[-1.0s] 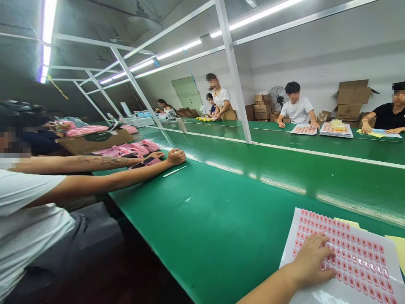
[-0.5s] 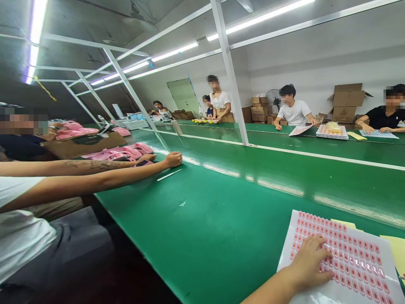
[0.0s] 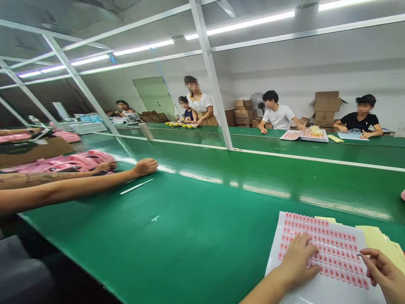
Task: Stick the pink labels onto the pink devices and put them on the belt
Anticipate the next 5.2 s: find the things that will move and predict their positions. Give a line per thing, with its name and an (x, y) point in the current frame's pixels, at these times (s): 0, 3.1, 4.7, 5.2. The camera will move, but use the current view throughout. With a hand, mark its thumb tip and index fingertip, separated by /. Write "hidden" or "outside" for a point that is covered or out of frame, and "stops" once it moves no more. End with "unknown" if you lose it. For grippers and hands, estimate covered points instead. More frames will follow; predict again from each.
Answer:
small pink label: (359, 255) (328, 256) (315, 246) (316, 245)
left hand: (321, 274)/(320, 255) (327, 261)/(321, 246) (317, 248)/(312, 251) (319, 247)/(316, 252)
right hand: (360, 253)/(356, 252) (323, 255)/(319, 255) unknown

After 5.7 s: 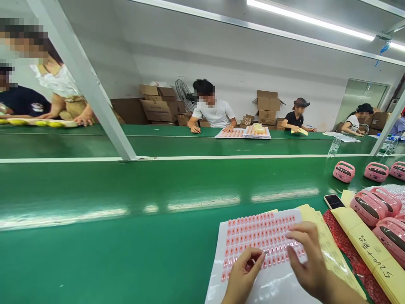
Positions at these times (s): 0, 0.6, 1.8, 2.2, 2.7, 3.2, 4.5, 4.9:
left hand: (266, 253)/(264, 259) (267, 258)/(265, 266) (268, 265)/(269, 257) (270, 265)/(270, 261) (269, 269)/(272, 266) (272, 267)/(273, 265) (271, 272)/(274, 264) (272, 274)/(275, 268)
right hand: (281, 250)/(277, 238) (271, 254)/(267, 259) (273, 258)/(272, 259) (274, 256)/(273, 255) (275, 259)/(274, 258) stops

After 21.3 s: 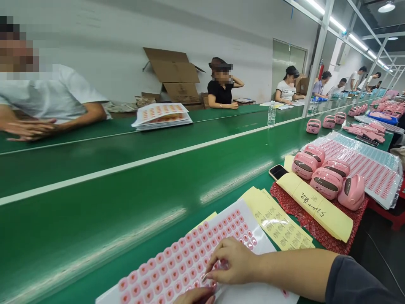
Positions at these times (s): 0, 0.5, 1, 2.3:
small pink label: (206, 278) (207, 281) (209, 285) (218, 285)
right hand: (204, 284)/(203, 278) (205, 284)/(202, 282) (214, 283)/(207, 285) (217, 283)/(217, 289)

